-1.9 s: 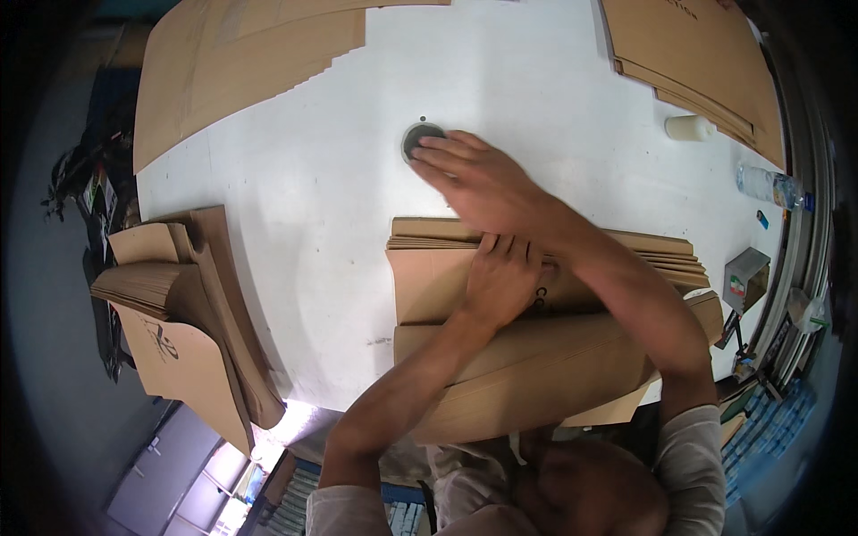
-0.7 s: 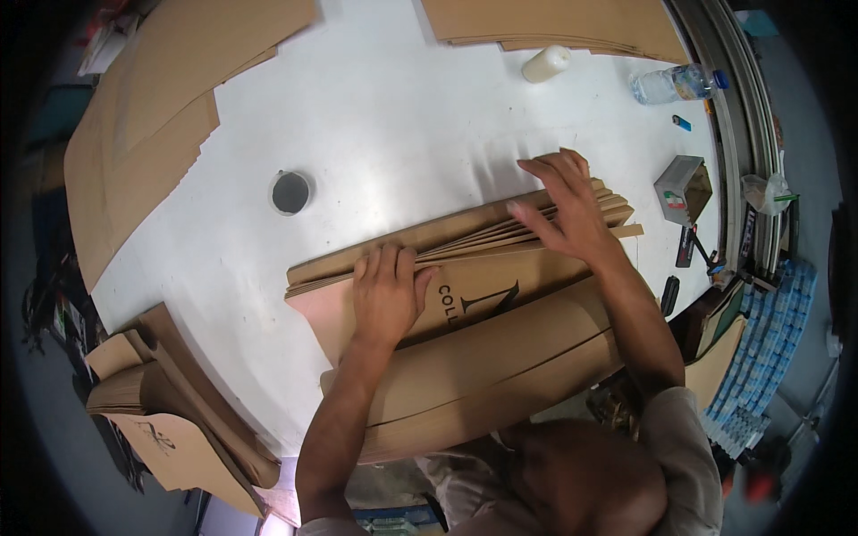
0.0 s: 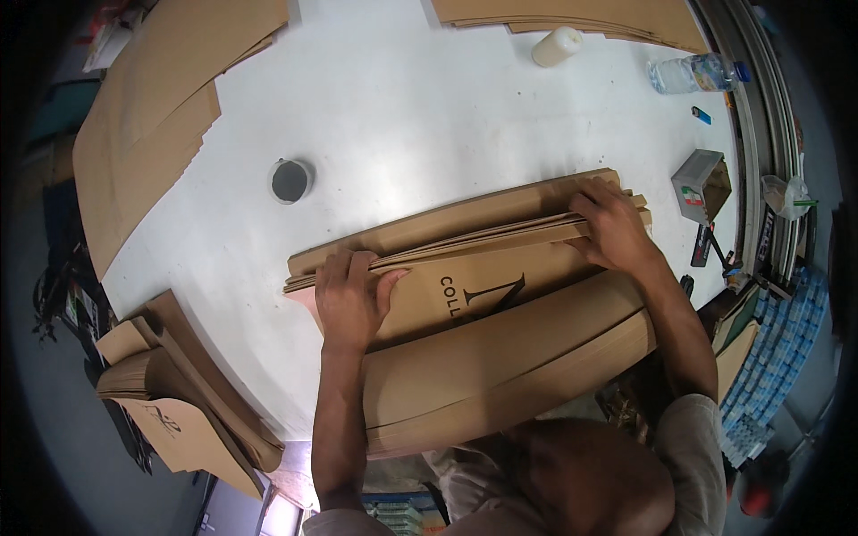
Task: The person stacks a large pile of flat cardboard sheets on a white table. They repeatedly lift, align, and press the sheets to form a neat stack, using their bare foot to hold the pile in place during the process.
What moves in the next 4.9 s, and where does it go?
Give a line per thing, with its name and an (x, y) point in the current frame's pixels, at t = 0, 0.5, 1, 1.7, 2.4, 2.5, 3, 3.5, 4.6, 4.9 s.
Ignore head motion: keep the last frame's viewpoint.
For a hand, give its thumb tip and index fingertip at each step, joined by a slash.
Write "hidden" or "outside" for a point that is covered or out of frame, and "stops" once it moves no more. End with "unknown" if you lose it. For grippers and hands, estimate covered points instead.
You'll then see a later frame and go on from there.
left hand: (399, 271)/(373, 261) (398, 269)/(372, 260) (400, 265)/(369, 255) (394, 269)/(368, 261) (388, 272)/(345, 270) (384, 273)/(347, 271) (382, 271)/(351, 266) (383, 271)/(352, 270) (385, 276)/(352, 265) (383, 279)/(349, 269)
right hand: (579, 243)/(573, 203) (570, 237)/(572, 210) (569, 240)/(583, 230) (563, 222)/(559, 197) (564, 225)/(573, 191) (561, 224)/(567, 188) (564, 223)/(568, 185) (568, 225)/(571, 192) stops

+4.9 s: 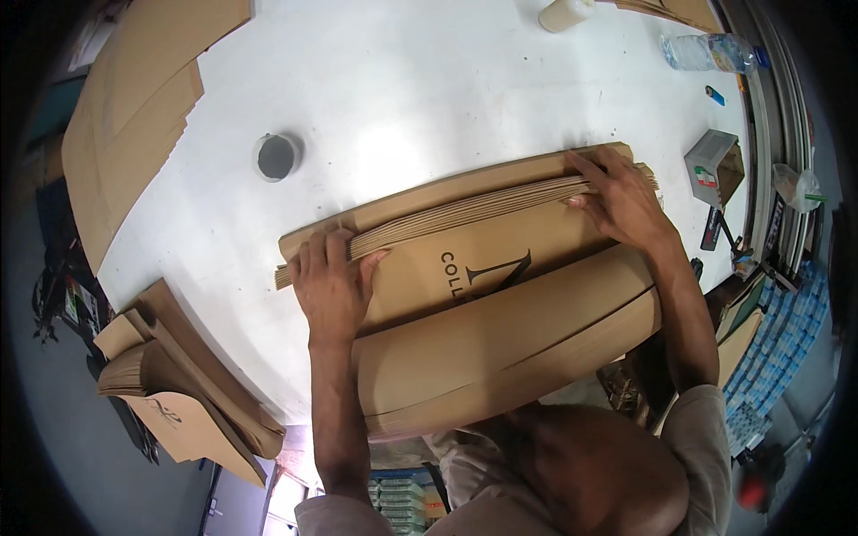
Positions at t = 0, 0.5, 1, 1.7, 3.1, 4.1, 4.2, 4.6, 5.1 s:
left hand: (380, 251)/(344, 242) (380, 248)/(347, 239) (384, 246)/(348, 229) (376, 261)/(344, 256) (378, 254)/(337, 244) (392, 252)/(339, 236) (390, 249)/(339, 234) (397, 247)/(360, 228) (395, 246)/(357, 232)
right hand: (577, 201)/(579, 166) (582, 202)/(584, 160) (585, 203)/(584, 161) (588, 218)/(611, 175) (592, 204)/(597, 162) (544, 219)/(573, 180) (540, 219)/(564, 172) (530, 219)/(542, 160) (533, 218)/(554, 167)

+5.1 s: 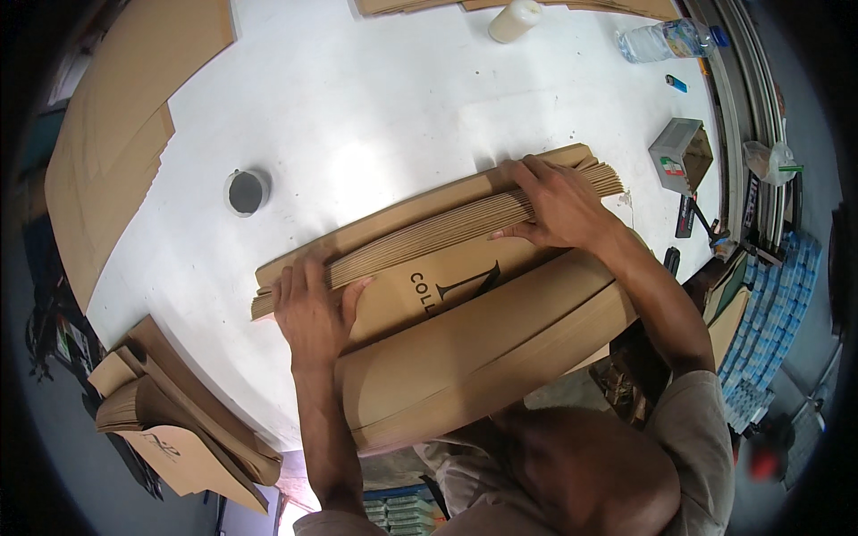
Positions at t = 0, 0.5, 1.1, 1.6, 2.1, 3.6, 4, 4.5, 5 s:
stack of printed brown cardboard sheets: (453, 279) (450, 283) (451, 280) (449, 284) (452, 279) (452, 281) (447, 288) (450, 294) (447, 296)
left hand: (365, 276)/(327, 265) (362, 282)/(327, 270) (362, 281)/(329, 266) (366, 284)/(331, 258) (365, 289)/(330, 263) (364, 282)/(328, 270) (360, 288)/(331, 272) (353, 293)/(305, 286) (340, 305)/(283, 285)
right hand: (497, 235)/(513, 181) (503, 242)/(512, 180) (501, 240)/(505, 176) (511, 237)/(519, 189) (520, 244)/(524, 190) (544, 227)/(565, 177) (543, 224)/(548, 175) (565, 228)/(571, 190) (564, 225)/(569, 189)

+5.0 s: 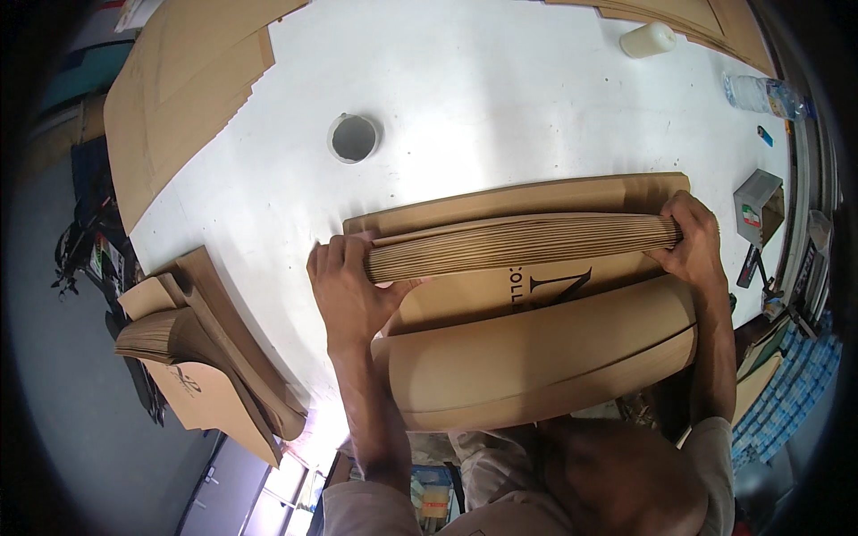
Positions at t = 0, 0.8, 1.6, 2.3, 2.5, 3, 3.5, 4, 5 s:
left hand: (426, 274)/(370, 241) (462, 255)/(424, 232) (462, 258)/(416, 229) (447, 257)/(417, 229) (444, 258)/(417, 231) (445, 268)/(405, 237) (437, 271)/(394, 242) (437, 266)/(390, 248) (448, 257)/(418, 222)
right hand: (650, 247)/(663, 213) (623, 240)/(630, 188) (618, 244)/(645, 184) (638, 245)/(648, 193) (634, 242)/(643, 188) (642, 245)/(653, 196) (650, 261)/(672, 200) (645, 254)/(677, 202) (642, 239)/(655, 194)

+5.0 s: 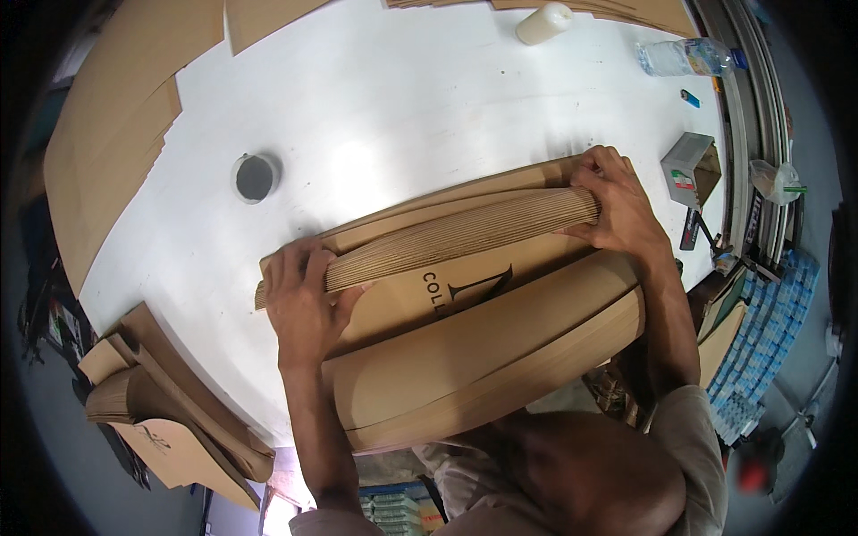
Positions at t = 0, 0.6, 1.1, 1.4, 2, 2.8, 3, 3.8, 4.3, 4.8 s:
left hand: (364, 280)/(328, 250) (359, 286)/(317, 262) (361, 289)/(320, 261) (355, 286)/(319, 257) (350, 288)/(324, 259) (351, 292)/(324, 261) (354, 295)/(321, 264) (353, 287)/(322, 259) (350, 288)/(321, 256) (348, 300)/(323, 266)
right hand: (565, 225)/(572, 178) (569, 231)/(573, 181) (571, 225)/(567, 167) (577, 228)/(578, 173) (574, 227)/(559, 162) (581, 234)/(577, 178) (573, 228)/(569, 172) (577, 229)/(565, 169) (579, 230)/(559, 163) (581, 237)/(562, 166)

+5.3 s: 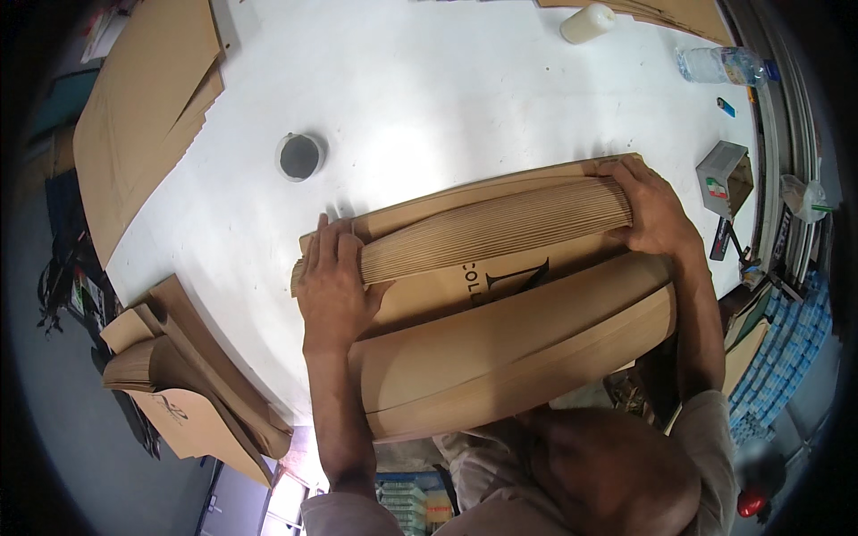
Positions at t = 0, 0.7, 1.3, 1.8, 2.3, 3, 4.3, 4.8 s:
left hand: (382, 279)/(358, 245) (400, 279)/(374, 241) (401, 274)/(370, 237) (400, 276)/(370, 242) (393, 288)/(368, 254) (383, 300)/(341, 243) (425, 280)/(400, 227) (437, 294)/(385, 233)
right hand: (611, 233)/(605, 177) (604, 243)/(583, 172) (597, 237)/(587, 165) (610, 246)/(598, 177) (612, 249)/(602, 180) (607, 262)/(611, 187) (593, 246)/(579, 180) (599, 252)/(584, 177)

